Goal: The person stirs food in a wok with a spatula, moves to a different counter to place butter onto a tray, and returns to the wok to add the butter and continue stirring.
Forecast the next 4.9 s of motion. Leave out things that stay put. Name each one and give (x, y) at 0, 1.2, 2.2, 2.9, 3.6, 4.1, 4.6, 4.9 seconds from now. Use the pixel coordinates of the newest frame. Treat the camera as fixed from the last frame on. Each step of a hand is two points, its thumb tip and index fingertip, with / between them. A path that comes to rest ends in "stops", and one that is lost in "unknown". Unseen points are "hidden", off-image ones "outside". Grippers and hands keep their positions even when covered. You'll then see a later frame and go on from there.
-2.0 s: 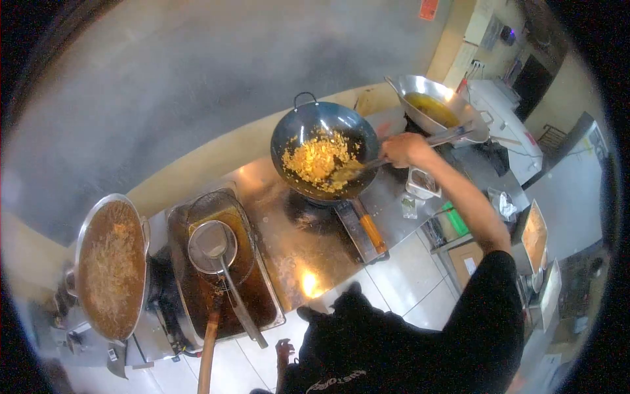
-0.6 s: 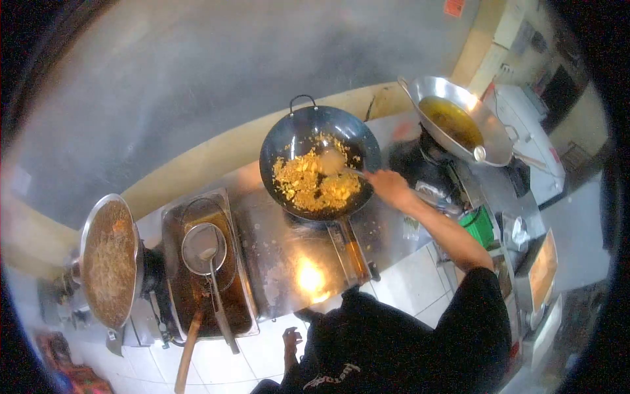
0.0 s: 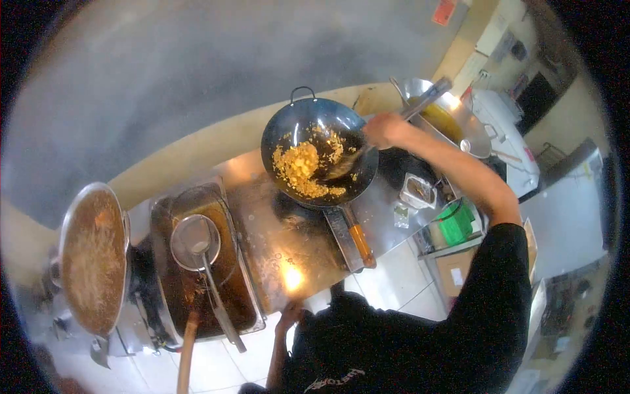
long-handled metal spatula: (374, 141) (369, 167) (361, 115) (366, 127) (344, 161) (354, 178) (373, 167) (383, 134)
left hand: (304, 305)/(304, 304) (366, 247)/(367, 252) (359, 246)/(361, 251) (364, 233)/(369, 241) (363, 235)/(367, 245) (359, 240)/(363, 253) (361, 237)/(365, 245) (368, 233)/(372, 240)
right hand: (372, 142)/(377, 139) (374, 171)/(378, 172) (364, 113)/(364, 112) (370, 131)/(366, 126) (338, 159)/(351, 164) (352, 180)/(358, 178) (376, 168)/(375, 164) (386, 134)/(387, 130)

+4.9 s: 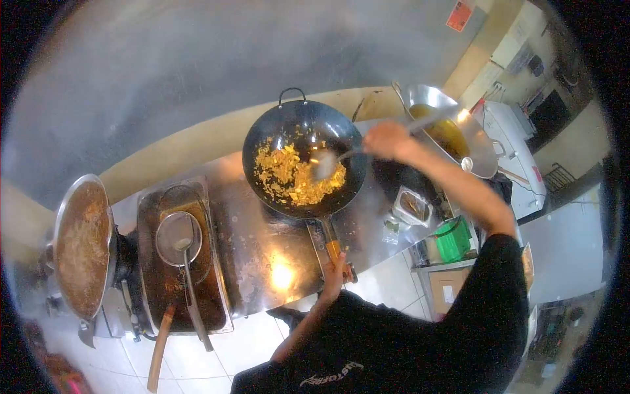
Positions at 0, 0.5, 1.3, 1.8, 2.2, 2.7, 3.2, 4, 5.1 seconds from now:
long-handled metal spatula: (369, 147) (368, 142) (337, 181) (352, 206) (341, 185) (381, 136) (330, 172) (292, 183) (326, 191)
left hand: (344, 252)/(348, 259) (317, 272)/(329, 277) (245, 320)/(253, 319) (245, 345)/(254, 351) (264, 332)/(271, 336) (276, 346)/(282, 351) (256, 349)/(262, 354) (252, 352)/(259, 354) (259, 348)/(268, 351)
right hand: (372, 147)/(375, 143) (358, 146)/(365, 139) (334, 184)/(345, 187) (339, 207)/(343, 202) (347, 195)/(354, 193) (381, 133)/(386, 129) (333, 167)/(348, 167) (289, 181)/(305, 191) (325, 196)/(333, 199)

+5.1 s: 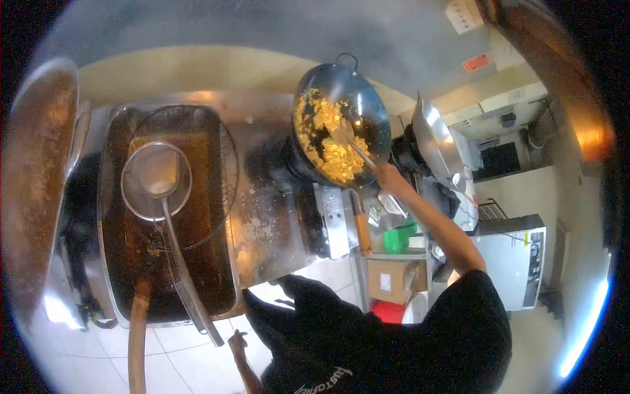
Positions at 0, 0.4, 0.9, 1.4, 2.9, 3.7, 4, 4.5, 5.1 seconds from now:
long-handled metal spatula: (372, 164) (417, 132) (384, 86) (398, 63) (373, 210) (373, 210) (373, 210) (445, 184) (431, 154)
black wok with wooden handle: (341, 126) (341, 126) (352, 134) (344, 136) (345, 128) stops
left hand: (236, 327)/(245, 330) (353, 254)/(347, 246) (360, 243)/(351, 239) (278, 176)/(263, 179) (379, 303)/(385, 303) (252, 381)/(255, 377) (182, 380)/(188, 375) (296, 359)/(293, 354) (350, 223)/(344, 231)
right hand: (372, 169)/(375, 173) (418, 135)/(417, 132) (390, 81)/(383, 76) (395, 66)/(384, 61) (487, 339)/(482, 329) (378, 294)/(369, 288) (417, 265)/(408, 241) (486, 205)/(488, 190) (476, 168)/(469, 161)

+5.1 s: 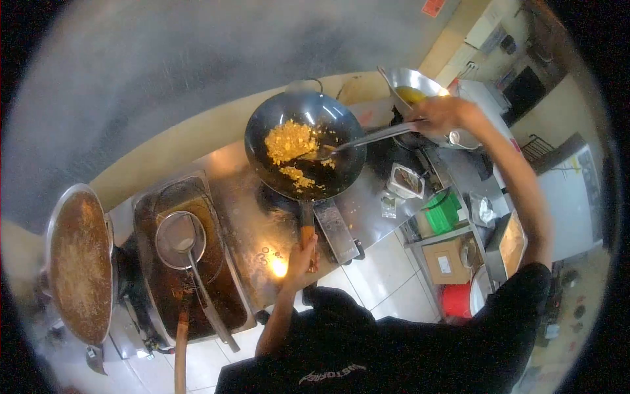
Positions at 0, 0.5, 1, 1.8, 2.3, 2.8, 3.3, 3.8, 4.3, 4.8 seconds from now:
long-handled metal spatula: (374, 137) (368, 185) (331, 203) (354, 164) (388, 128) (349, 147) (359, 143) (361, 171) (342, 194) (329, 182)
left hand: (316, 234)/(318, 243) (321, 250)/(325, 256) (301, 291)/(305, 298) (323, 245)/(331, 246) (320, 244)/(341, 250) (345, 244)/(346, 247) (349, 234)/(351, 241) (349, 237)/(350, 241) (332, 248)/(333, 253) (334, 247)/(335, 253)
right hand: (416, 130)/(408, 126) (390, 203)/(382, 188) (358, 230)/(358, 211) (385, 181)/(383, 167) (413, 111)/(423, 105) (376, 133)/(395, 127) (385, 132)/(400, 126) (383, 182)/(393, 181) (369, 217)/(373, 215) (360, 212)/(369, 214)

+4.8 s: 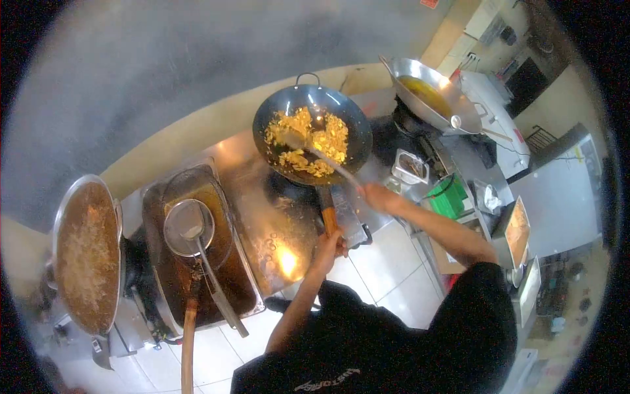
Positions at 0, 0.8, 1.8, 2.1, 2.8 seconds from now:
long-handled metal spatula: (335, 165) (358, 144) (362, 82) (350, 108) (322, 177)
left hand: (342, 226)/(343, 232) (349, 220)/(351, 230) (351, 216)/(353, 223) (354, 214)/(356, 222) (339, 227)/(342, 234)
right hand: (366, 191)/(375, 194) (380, 166)/(391, 173) (388, 69)/(390, 62) (385, 94)/(389, 88) (358, 200)/(363, 199)

